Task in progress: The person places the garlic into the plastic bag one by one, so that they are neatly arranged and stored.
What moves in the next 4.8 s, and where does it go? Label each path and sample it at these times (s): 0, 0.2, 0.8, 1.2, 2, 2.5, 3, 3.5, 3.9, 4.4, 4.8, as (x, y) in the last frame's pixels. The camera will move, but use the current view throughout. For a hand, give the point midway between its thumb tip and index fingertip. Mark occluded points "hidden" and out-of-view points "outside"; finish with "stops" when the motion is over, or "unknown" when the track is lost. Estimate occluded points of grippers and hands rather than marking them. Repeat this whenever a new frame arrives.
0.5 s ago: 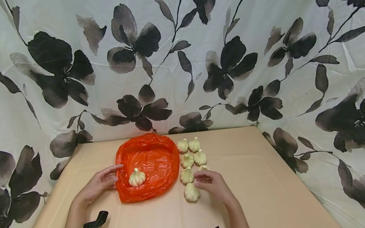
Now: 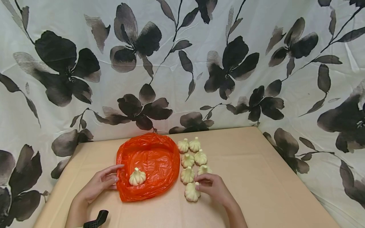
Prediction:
white garlic bulb: (192, 192) (193, 192) (193, 191) (193, 191) (185, 181) (174, 171) (164, 164) (155, 163) (153, 167) (151, 172) (149, 178)
right hand: (194, 186) (194, 186) (194, 185) (193, 185) (187, 176) (175, 166) (164, 160) (154, 159) (151, 162) (150, 167) (146, 173)

